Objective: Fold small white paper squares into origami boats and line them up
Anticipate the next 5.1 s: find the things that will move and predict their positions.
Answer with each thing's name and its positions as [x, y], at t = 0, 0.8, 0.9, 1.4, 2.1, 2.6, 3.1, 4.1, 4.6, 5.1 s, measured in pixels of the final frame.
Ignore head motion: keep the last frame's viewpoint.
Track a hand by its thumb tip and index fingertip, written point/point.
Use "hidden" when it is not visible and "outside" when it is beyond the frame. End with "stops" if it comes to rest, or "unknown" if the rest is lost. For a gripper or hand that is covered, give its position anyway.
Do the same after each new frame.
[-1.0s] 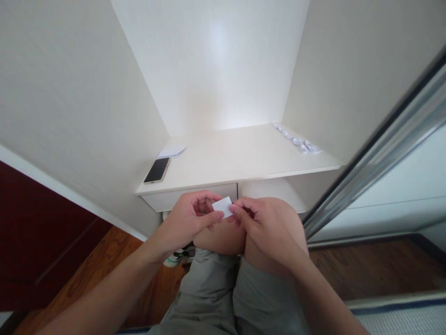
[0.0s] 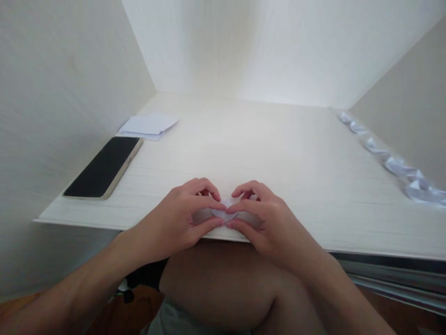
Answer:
left hand: [222, 216]/[231, 211] [214, 211]/[217, 218] [213, 211]/[217, 217] [216, 209]/[217, 214] [215, 205]/[220, 205] [216, 205]/[214, 215] [212, 204]/[214, 216] [214, 208]/[212, 213] [216, 206]/[213, 213] [210, 214]/[212, 214]
right hand: [231, 218]/[223, 213] [231, 226]/[219, 218] [235, 226]/[217, 217] [232, 209]/[220, 217] [229, 205]/[224, 216] [237, 209]/[229, 218] [236, 212]/[226, 213] [227, 203]/[223, 212] [229, 201]/[221, 208] [224, 204]/[220, 212]

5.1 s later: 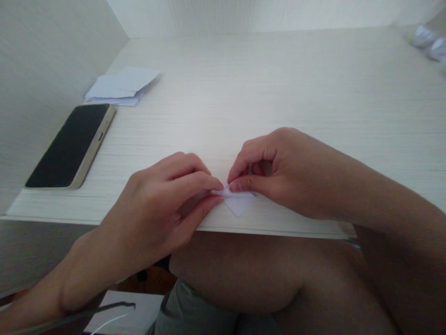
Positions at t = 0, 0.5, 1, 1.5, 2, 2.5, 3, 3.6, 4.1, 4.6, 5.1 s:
small folded white paper: [236, 199] [238, 197] [238, 195] [239, 195] [236, 195] [237, 195] [240, 190] [241, 188] [281, 179] hidden hidden
left hand: [216, 196]/[220, 195] [214, 228]/[233, 196] [216, 225]/[231, 195] [218, 222]/[230, 193] [225, 226]/[227, 196] [224, 228]/[225, 195] [212, 223]/[224, 193] [240, 187]/[238, 178] [311, 192]/[254, 168] unknown
right hand: [235, 180]/[230, 192] [239, 178]/[232, 188] [239, 176]/[233, 187] [241, 177]/[234, 187] [233, 179]/[231, 185] [242, 179]/[226, 162] [258, 180]/[251, 164] [259, 179]/[261, 165] [360, 192]/[364, 180] unknown

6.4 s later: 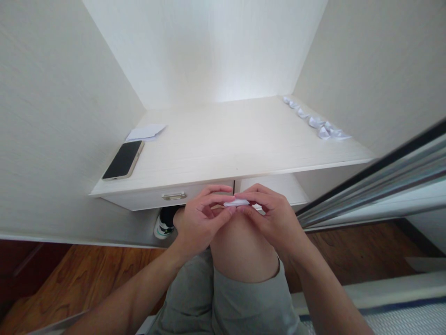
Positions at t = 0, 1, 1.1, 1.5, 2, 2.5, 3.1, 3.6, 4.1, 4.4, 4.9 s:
small folded white paper: [237, 203] [236, 206] [236, 206] [236, 208] [237, 209] [238, 208] [240, 217] [237, 220] [231, 225] [234, 221] [216, 202]
left hand: [235, 207]/[236, 200] [234, 208]/[240, 203] [234, 207]/[240, 202] [235, 211]/[240, 205] [236, 209]/[240, 206] [236, 210]/[242, 206] [240, 212]/[236, 212] [239, 213]/[235, 214] [236, 218]/[231, 229] [237, 214]/[232, 216] [217, 203]/[214, 204]
right hand: [242, 204]/[228, 198] [237, 207]/[235, 203] [237, 208]/[236, 202] [240, 210]/[238, 203] [240, 207]/[239, 207] [242, 209]/[239, 211] [243, 209]/[246, 202] [239, 211]/[239, 211] [234, 214]/[233, 214] [233, 212]/[235, 208] [217, 205]/[217, 209]

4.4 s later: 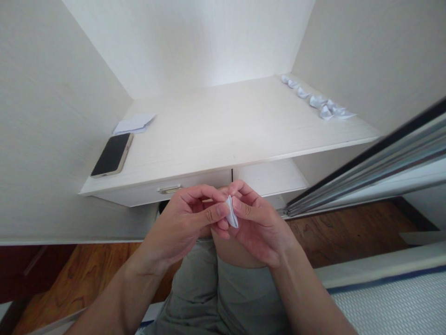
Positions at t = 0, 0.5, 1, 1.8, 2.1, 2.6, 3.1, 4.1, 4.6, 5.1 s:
small folded white paper: [231, 212] [211, 193] [218, 194] [224, 199] [225, 200] [225, 204] [226, 202] [227, 208] [229, 210] [229, 225]
left hand: [234, 204]/[229, 206] [212, 194]/[208, 195] [212, 192]/[209, 182] [216, 196]/[218, 190] [226, 206]/[227, 197] [227, 207]/[225, 203] [223, 201]/[228, 200] [221, 202]/[224, 210] [228, 201]/[228, 211] [232, 218]/[227, 227]
right hand: [230, 202]/[233, 197] [212, 196]/[212, 200] [217, 197]/[221, 190] [228, 194]/[231, 184] [229, 196]/[230, 186] [225, 205]/[229, 194] [229, 197]/[226, 201] [231, 199]/[229, 208] [231, 197]/[225, 209] [225, 218]/[227, 233]

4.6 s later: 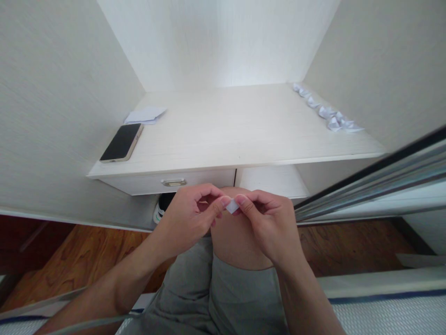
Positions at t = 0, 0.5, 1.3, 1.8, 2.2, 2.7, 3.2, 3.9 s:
small folded white paper: [232, 206] [231, 219] [230, 238] [219, 245] [218, 222] [221, 208] [215, 210] [218, 220]
left hand: [231, 197]/[230, 207] [235, 213]/[228, 222] [234, 231]/[221, 244] [219, 232]/[219, 242] [213, 214]/[218, 221] [211, 204]/[219, 207] [207, 207]/[210, 205] [210, 219]/[211, 209]
right hand: [235, 194]/[228, 204] [228, 211]/[228, 227] [232, 242]/[225, 228] [226, 255]/[220, 239] [219, 222]/[218, 214] [231, 205]/[228, 211] [226, 205]/[223, 212] [230, 218]/[228, 228]

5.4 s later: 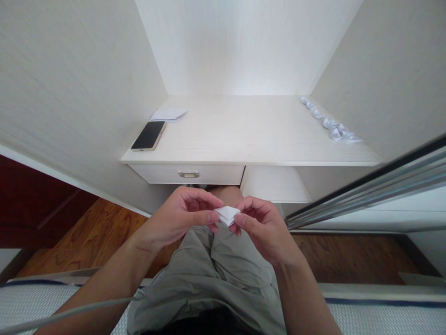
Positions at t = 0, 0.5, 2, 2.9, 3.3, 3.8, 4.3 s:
small folded white paper: [228, 215] [225, 215] [228, 208] [229, 209] [229, 208] [229, 207] [231, 202]
left hand: [221, 215]/[223, 205] [220, 216]/[222, 206] [229, 208]/[227, 203] [235, 209]/[230, 202] [235, 211]/[230, 198] [232, 208]/[226, 192] [231, 200]/[226, 190]
right hand: [233, 214]/[232, 214] [227, 215]/[231, 217] [229, 207]/[234, 211] [229, 207]/[233, 212] [230, 205]/[233, 211] [231, 204]/[230, 210] [235, 201]/[231, 204]

